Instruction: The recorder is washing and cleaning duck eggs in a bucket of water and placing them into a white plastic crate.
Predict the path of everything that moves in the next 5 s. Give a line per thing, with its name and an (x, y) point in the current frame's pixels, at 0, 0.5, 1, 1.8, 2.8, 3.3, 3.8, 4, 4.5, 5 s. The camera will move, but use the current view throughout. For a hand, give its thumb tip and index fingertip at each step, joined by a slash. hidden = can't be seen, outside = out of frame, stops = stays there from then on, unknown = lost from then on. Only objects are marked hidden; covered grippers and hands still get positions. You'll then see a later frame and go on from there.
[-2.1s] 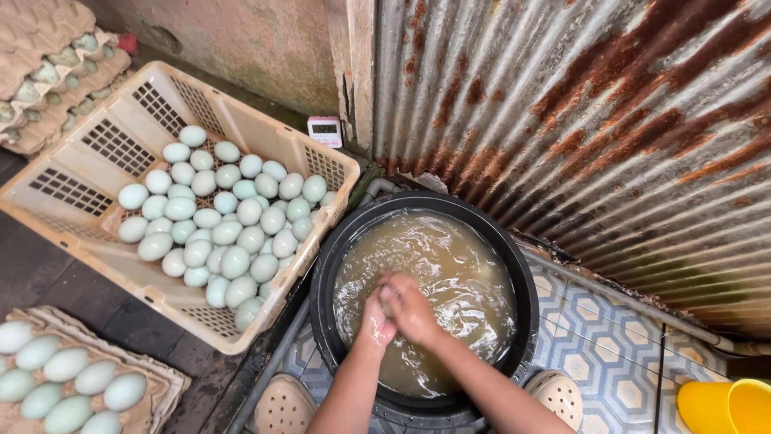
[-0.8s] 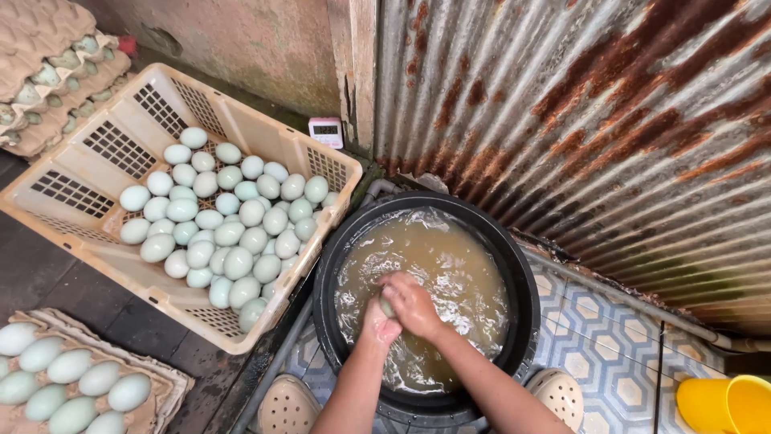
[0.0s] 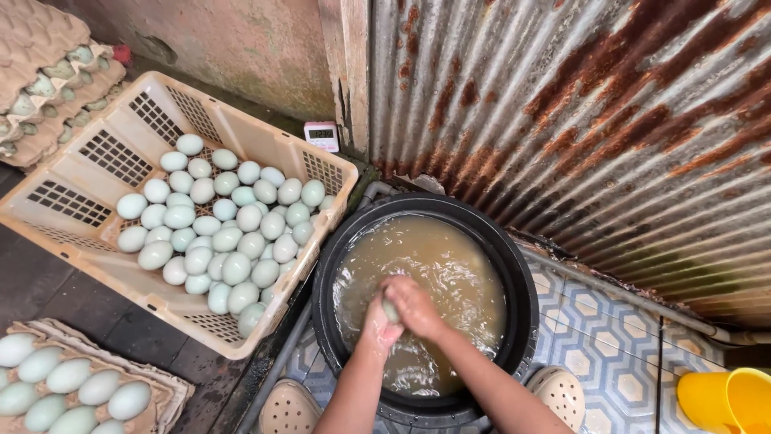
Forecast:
right hand: (389, 290)/(381, 287) (371, 315)/(371, 312) (386, 305)/(386, 292) (416, 277)/(419, 268) (392, 295)/(382, 295) (387, 303)/(386, 295) (388, 307)/(382, 298) (392, 299)/(385, 295) (395, 292)/(385, 294) (422, 285)/(427, 274)

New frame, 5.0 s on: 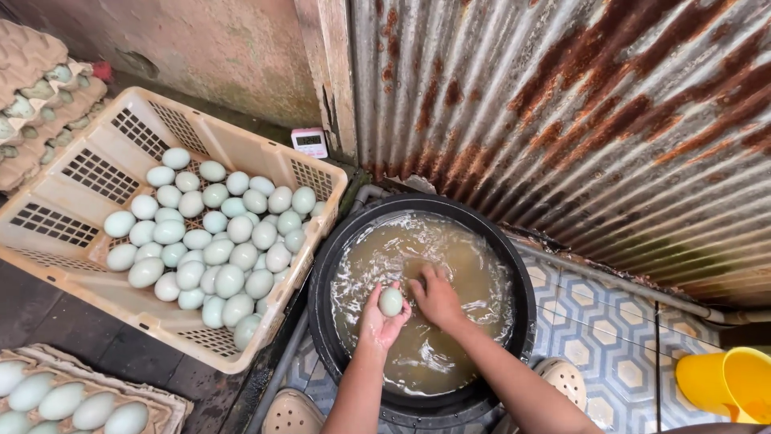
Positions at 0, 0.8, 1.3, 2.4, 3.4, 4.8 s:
left hand: (374, 281)/(397, 281) (392, 285)/(404, 286) (384, 283)/(402, 294) (373, 281)/(391, 282) (378, 292)/(392, 290) (396, 318)/(382, 287)
right hand: (414, 285)/(419, 274) (389, 291)/(389, 289) (378, 323)/(370, 312) (397, 292)/(400, 283) (420, 284)/(424, 275) (405, 299)/(411, 287)

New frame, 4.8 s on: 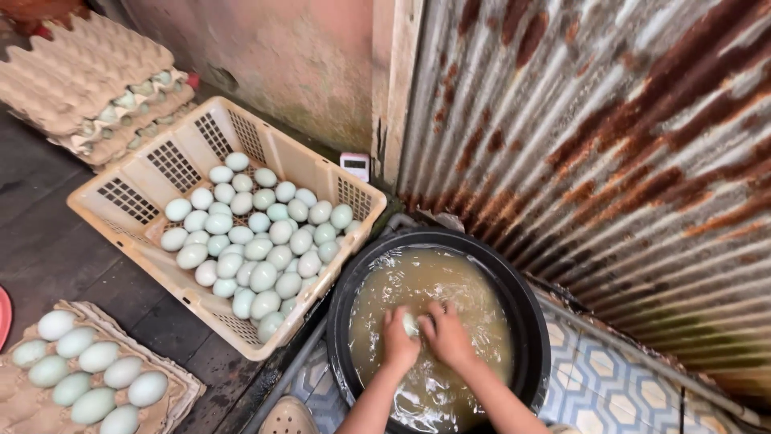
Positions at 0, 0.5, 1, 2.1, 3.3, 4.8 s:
pale blue-green duck egg: (410, 324) (344, 267) (274, 204) (240, 205) stops
dark wire scrubbing pad: hidden hidden (338, 231) (444, 288) hidden hidden
left hand: (412, 333)/(404, 301) (423, 310)/(421, 316) (283, 213)/(276, 198) (411, 321)/(406, 296) (402, 295)/(419, 295) (406, 302)/(419, 297)
right hand: (425, 315)/(432, 305) (419, 300)/(424, 300) (326, 229)/(330, 225) (430, 279)/(434, 277) (400, 305)/(396, 298) (396, 314)/(389, 313)

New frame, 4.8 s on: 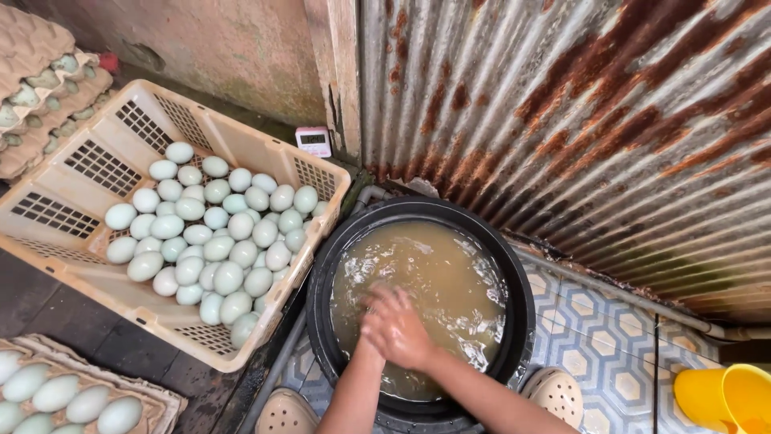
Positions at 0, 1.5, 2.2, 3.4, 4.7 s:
left hand: (389, 287)/(401, 279) (373, 277)/(388, 283) (389, 283)/(398, 280) (391, 284)/(402, 275) (380, 283)/(398, 278)
right hand: (378, 306)/(371, 305) (408, 285)/(412, 278) (377, 302)/(373, 301) (380, 306)/(376, 302) (374, 300)/(373, 298)

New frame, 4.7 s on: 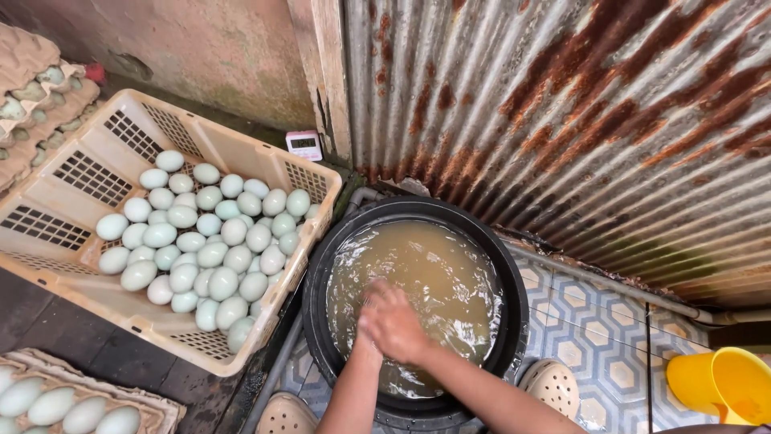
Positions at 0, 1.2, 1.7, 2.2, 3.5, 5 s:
right hand: (368, 303)/(368, 302) (365, 315)/(370, 310) (387, 302)/(388, 287) (387, 286)/(377, 290) (363, 323)/(365, 314) (439, 278)/(443, 268)

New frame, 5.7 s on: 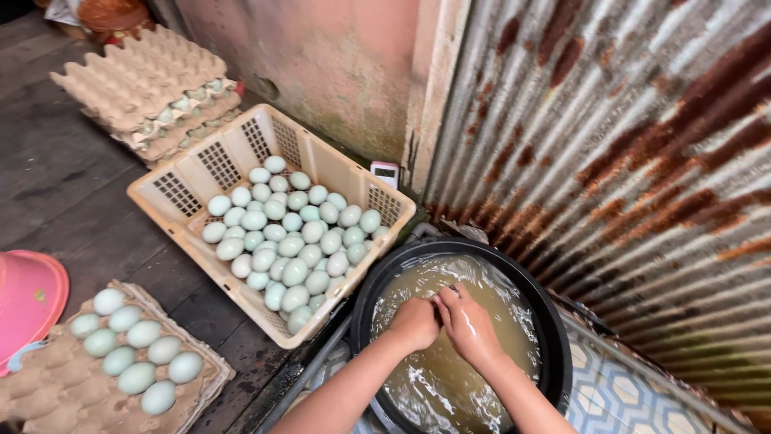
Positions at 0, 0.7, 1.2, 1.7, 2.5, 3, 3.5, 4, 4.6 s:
dark wire scrubbing pad: (453, 292) (294, 209) (293, 210) (455, 302) hidden hidden hidden (489, 309) (415, 328)
left hand: (439, 313)/(435, 318) (217, 222)/(216, 210) (204, 222)/(201, 218) (409, 344)/(411, 319) (423, 313)/(431, 316) (431, 313)/(443, 312) (430, 330)/(437, 323) (430, 316)/(436, 316) (423, 315)/(439, 319)
right hand: (438, 301)/(442, 299) (284, 209)/(289, 207) (281, 211)/(285, 208) (445, 295)/(448, 294) (442, 319)/(442, 309) (437, 308)/(429, 308) (423, 332)/(415, 323) (472, 314)/(477, 307) (422, 332)/(415, 323)

